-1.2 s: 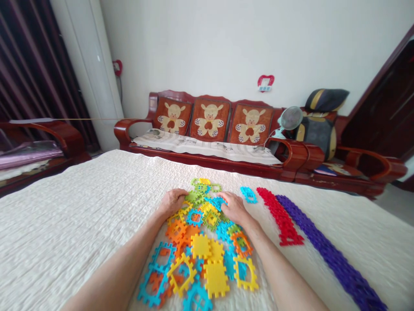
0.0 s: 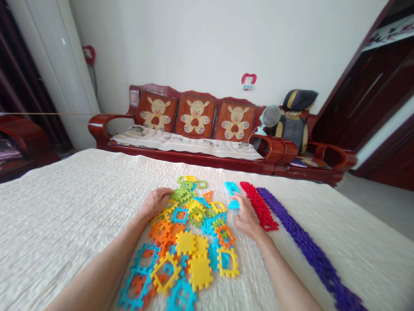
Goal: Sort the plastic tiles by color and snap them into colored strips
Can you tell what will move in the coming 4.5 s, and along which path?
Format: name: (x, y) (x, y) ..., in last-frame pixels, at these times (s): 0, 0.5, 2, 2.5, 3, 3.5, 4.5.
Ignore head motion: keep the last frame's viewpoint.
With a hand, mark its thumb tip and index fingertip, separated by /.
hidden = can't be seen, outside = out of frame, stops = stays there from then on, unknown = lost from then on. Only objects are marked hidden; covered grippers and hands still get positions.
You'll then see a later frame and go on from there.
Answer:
solid blue square tile: (234, 205) (235, 209) (235, 194) stops
blue square frame tile: (191, 187) (191, 187) (191, 187) (192, 188) (191, 187) (190, 184) (227, 204)
right hand: (238, 215)/(232, 199) (231, 209)/(233, 202) (233, 194)/(234, 187) (198, 189)/(194, 189) (197, 189)/(190, 189) (199, 186)/(193, 183) (229, 200)/(227, 196)

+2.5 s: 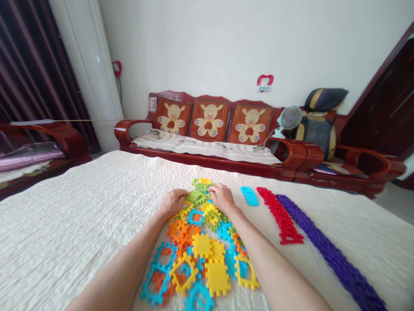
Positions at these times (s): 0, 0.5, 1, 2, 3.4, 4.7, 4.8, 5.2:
blue square frame tile: (208, 191) (206, 189) (206, 186) (245, 210) (257, 205) (253, 206) stops
right hand: (213, 192)/(209, 192) (212, 192)/(205, 191) (215, 189)/(208, 185) (246, 206)/(243, 201) (252, 205)/(261, 198) (242, 202)/(242, 196) (232, 205)/(228, 202) (216, 213)/(211, 213)

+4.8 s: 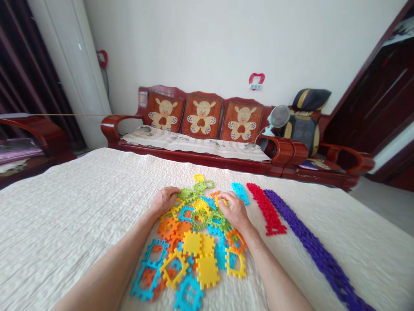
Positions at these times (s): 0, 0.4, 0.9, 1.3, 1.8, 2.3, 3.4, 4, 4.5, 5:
blue tile with round cutout: (187, 214) (187, 214) (186, 215) (186, 212) (206, 188) (242, 198) (245, 201) (244, 203) (245, 200) (245, 205)
left hand: (175, 195)/(181, 193) (174, 195)/(182, 193) (174, 194)/(181, 192) (174, 194)/(181, 192) (175, 194)/(181, 193) (175, 195)/(181, 193) (175, 194)/(181, 193) (174, 194)/(181, 193) (162, 197)/(168, 194) (144, 223)/(153, 221)
right hand: (222, 201)/(218, 198) (207, 209)/(202, 209) (185, 224)/(185, 220) (190, 219)/(188, 218) (212, 189)/(204, 191) (242, 198)/(239, 194) (241, 203)/(246, 196) (240, 201)/(247, 197) (245, 202)/(245, 200) (242, 217)/(239, 214)

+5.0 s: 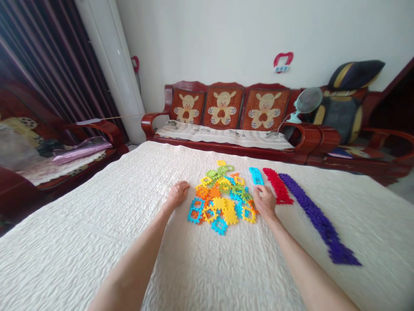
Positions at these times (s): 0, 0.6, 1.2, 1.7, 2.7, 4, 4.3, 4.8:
blue window tile: (220, 225) (220, 224) (222, 216) (246, 193) (261, 196) (261, 184) stops
blue square frame tile: (197, 205) (198, 206) (203, 197) (227, 188) hidden hidden hidden hidden
left hand: (188, 189)/(193, 189) (195, 212)/(199, 200) (199, 195)/(202, 189) (222, 185)/(224, 181) (193, 175)/(194, 173) stops
right hand: (256, 189)/(253, 188) (219, 229)/(219, 209) (222, 219)/(219, 217) (255, 190)/(251, 192) (262, 200)/(262, 191) (257, 184)/(264, 181) stops

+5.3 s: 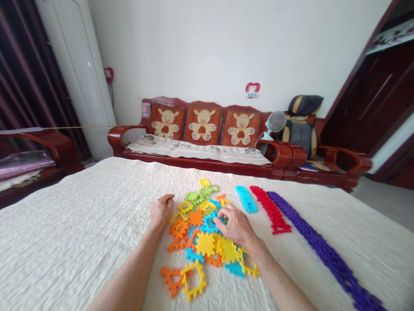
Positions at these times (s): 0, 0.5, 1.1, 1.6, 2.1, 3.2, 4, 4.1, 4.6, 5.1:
blue square frame tile: (212, 222) (219, 215) (235, 208) (241, 225) (236, 221) (252, 207) (254, 211) stops
right hand: (218, 218)/(220, 220) (225, 210)/(224, 215) (238, 204)/(236, 209) (251, 211)/(239, 208) (232, 221)/(242, 214) (250, 210)/(256, 200) (233, 216)/(229, 217) (230, 219)/(226, 220) (220, 228)/(219, 221) (221, 224)/(218, 223)

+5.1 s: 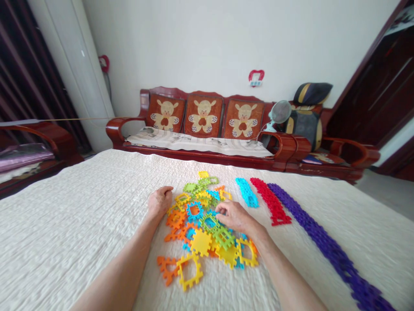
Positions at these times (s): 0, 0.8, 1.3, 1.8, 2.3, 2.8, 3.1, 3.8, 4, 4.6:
blue tile with round cutout: (215, 215) (223, 201) (251, 210) (246, 217) (255, 203) (256, 205) (255, 204) (254, 206) stops
right hand: (219, 215)/(216, 214) (228, 201)/(229, 204) (254, 207)/(249, 203) (257, 222)/(241, 208) (251, 206)/(249, 193) (250, 203)/(256, 195) (250, 204)/(256, 196) (249, 204)/(255, 196) (247, 202)/(252, 192) (225, 212)/(220, 210)

